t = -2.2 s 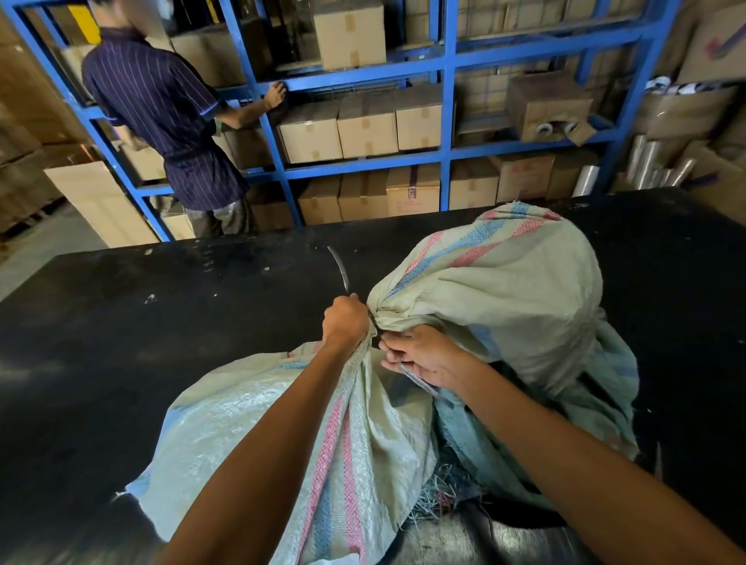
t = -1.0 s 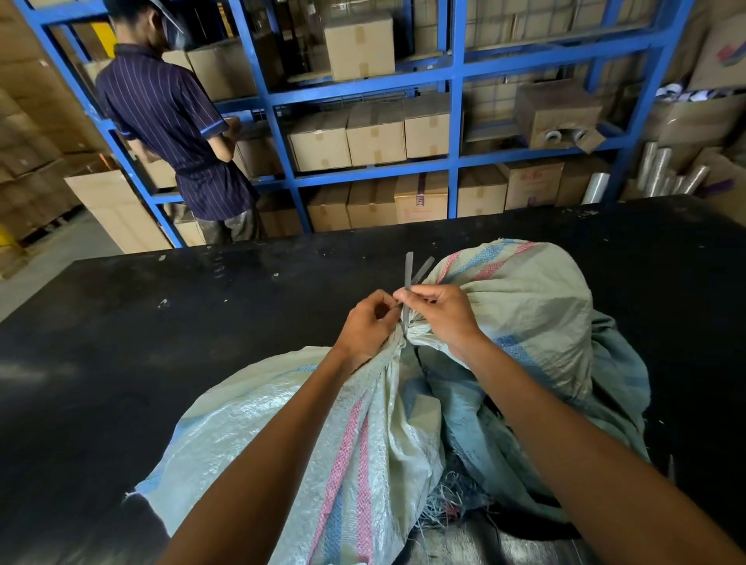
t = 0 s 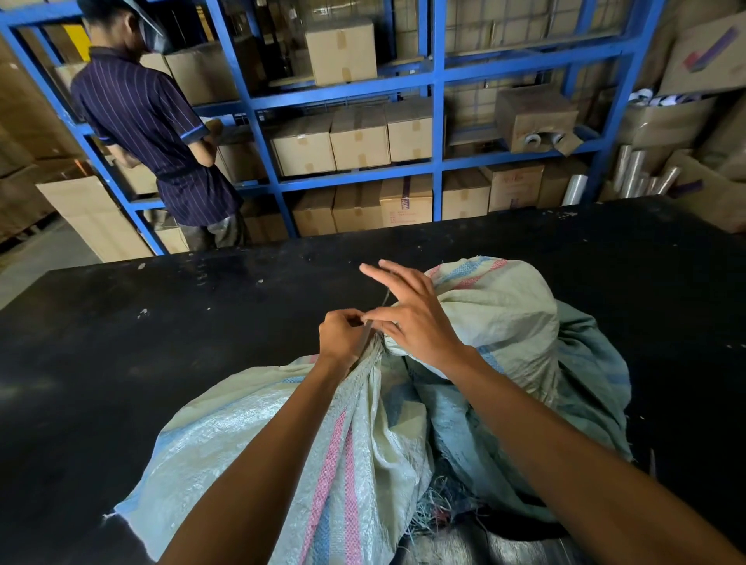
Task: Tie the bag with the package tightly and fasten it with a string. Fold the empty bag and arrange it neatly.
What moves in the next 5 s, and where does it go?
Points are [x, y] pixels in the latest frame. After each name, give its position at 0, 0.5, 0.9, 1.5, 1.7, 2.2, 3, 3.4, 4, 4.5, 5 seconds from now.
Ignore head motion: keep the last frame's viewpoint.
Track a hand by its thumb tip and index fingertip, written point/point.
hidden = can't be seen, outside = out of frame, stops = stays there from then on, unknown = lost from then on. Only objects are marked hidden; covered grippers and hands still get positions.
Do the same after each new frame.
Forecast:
pale striped woven sack: [367, 402] [369, 405] [370, 408] [368, 410] [368, 406] [363, 414] [302, 398] [186, 369] [184, 491] [180, 431] [180, 431]
frayed teal woven sack: [565, 402] [565, 402] [565, 402] [565, 402] [565, 402] [565, 402] [565, 402] [565, 402] [565, 402] [403, 420] [522, 392]
gray tying string: [373, 319] [377, 315] [378, 313] [376, 322] [378, 321] [368, 333] [268, 301] [233, 329] [189, 364] [158, 389] [158, 389]
left hand: [372, 319]/[374, 325] [380, 328]/[382, 326] [378, 323]/[379, 324] [364, 318]/[370, 316] [375, 326]/[373, 321] [354, 321]/[355, 324] [285, 304]/[262, 295] [83, 207]/[72, 201] [172, 410]/[177, 385] [333, 406]/[341, 373] [476, 455]/[491, 438]
right hand: [370, 321]/[363, 318] [372, 310]/[377, 309] [372, 307]/[383, 299] [378, 315]/[372, 322] [382, 316]/[375, 320] [384, 317]/[375, 310] [300, 338]/[291, 320] [179, 372]/[186, 388] [197, 469]/[190, 470] [451, 393]/[452, 377] [594, 407]/[627, 400]

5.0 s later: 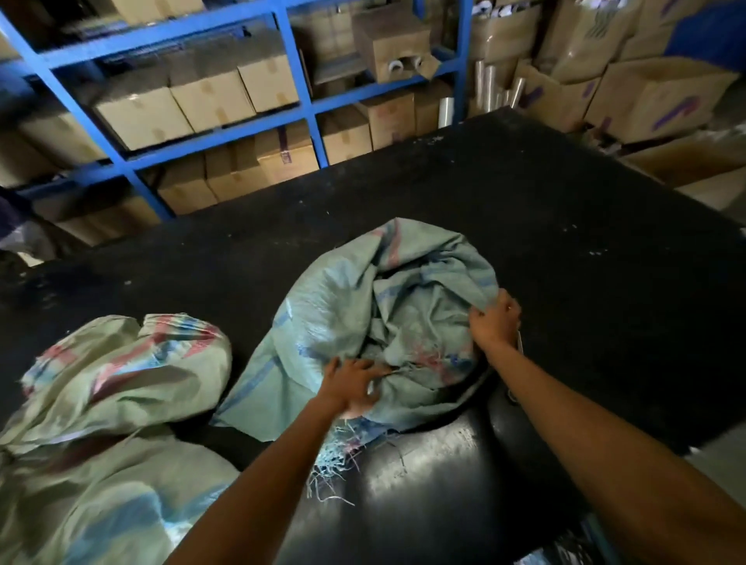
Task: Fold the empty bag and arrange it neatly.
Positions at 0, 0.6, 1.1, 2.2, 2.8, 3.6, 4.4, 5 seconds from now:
frayed teal woven sack: [379, 326] [329, 348] [317, 343] [326, 331] [320, 329] [324, 312] [322, 305] [327, 301]
left hand: [381, 388]/[393, 368] [315, 268]/[315, 261] [258, 253]/[217, 255] [260, 252]/[257, 260] [185, 280]/[202, 258] [196, 204]/[222, 208] [210, 211]/[221, 202] [206, 166]/[232, 163]
right hand: [469, 313]/[494, 299] [337, 322]/[331, 314] [311, 282]/[304, 261] [300, 275]/[286, 252] [309, 218]/[311, 219] [332, 152]/[337, 153] [298, 120]/[315, 151] [258, 130]/[258, 102]

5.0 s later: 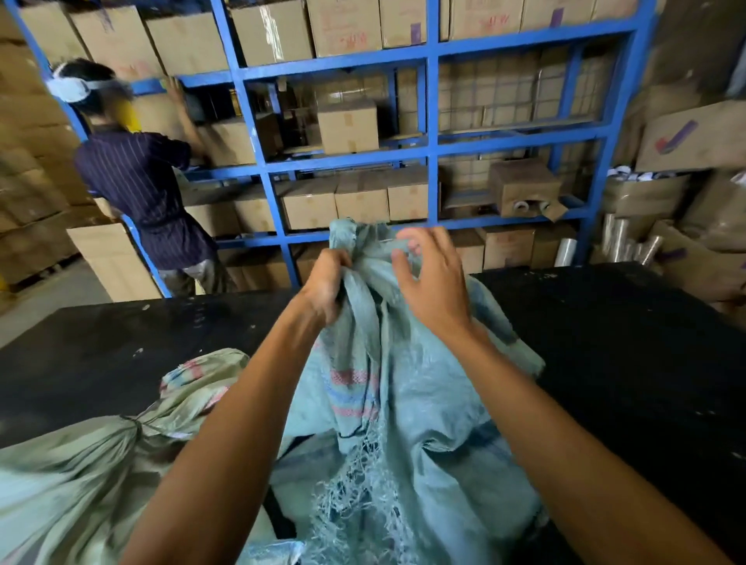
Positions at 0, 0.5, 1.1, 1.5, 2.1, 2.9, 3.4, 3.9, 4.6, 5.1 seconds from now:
frayed teal woven sack: [402, 396] [404, 391] [415, 404] [421, 390] [418, 354] [291, 341] [272, 353] [309, 339] [307, 288] [308, 304]
left hand: [354, 268]/[370, 269] [244, 287]/[251, 284] [266, 221]/[287, 239] [353, 244]/[352, 244] [361, 260]/[354, 253] [262, 108]/[279, 130] [263, 188]/[271, 182] [297, 210]/[281, 155] [208, 92]/[195, 73] [263, 139]/[266, 143]
right hand: [397, 253]/[403, 235] [498, 234]/[491, 242] [414, 269]/[404, 276] [434, 249]/[417, 239] [402, 169]/[407, 176] [289, 193]/[296, 195] [286, 197]/[324, 157] [326, 186]/[329, 195] [380, 147]/[362, 148] [309, 165]/[316, 175]

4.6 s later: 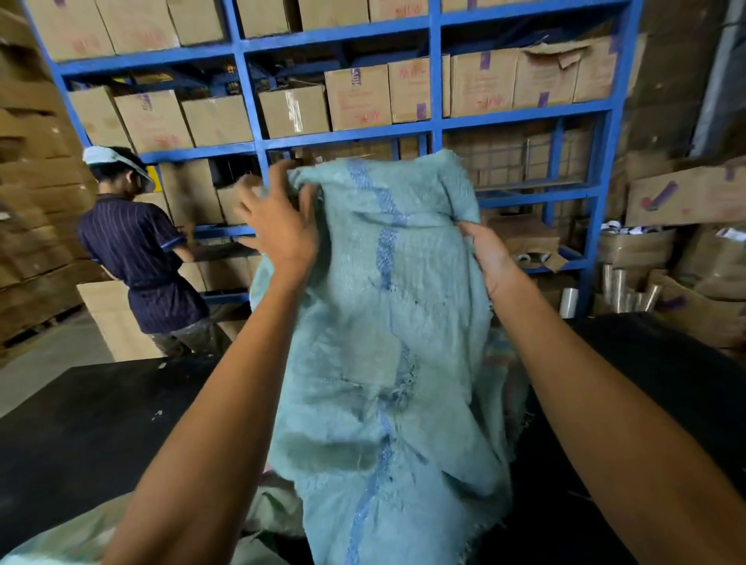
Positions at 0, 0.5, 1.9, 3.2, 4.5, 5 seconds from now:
frayed teal woven sack: [385, 355] [384, 371] [410, 415] [415, 404] [396, 510] [408, 554]
left hand: [306, 185]/[293, 170] [342, 220]/[350, 225] [381, 302]/[376, 336] [395, 300]/[353, 292] [368, 431]/[349, 413] [365, 470]/[400, 484]
right hand: [449, 227]/[434, 229] [391, 244]/[388, 250] [460, 280]/[489, 284] [440, 335]/[429, 338] [433, 460]/[426, 472] outside

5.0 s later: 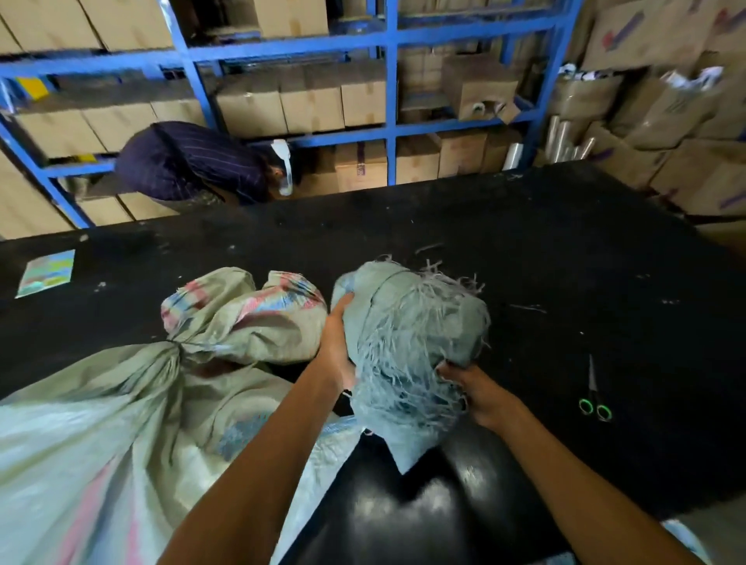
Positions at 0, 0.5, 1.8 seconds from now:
frayed teal woven sack: [408, 350] [573, 475] outside
left hand: [361, 294]/[395, 302] [469, 459]/[476, 463] outside
right hand: [428, 379]/[418, 359] [642, 524]/[626, 438] outside

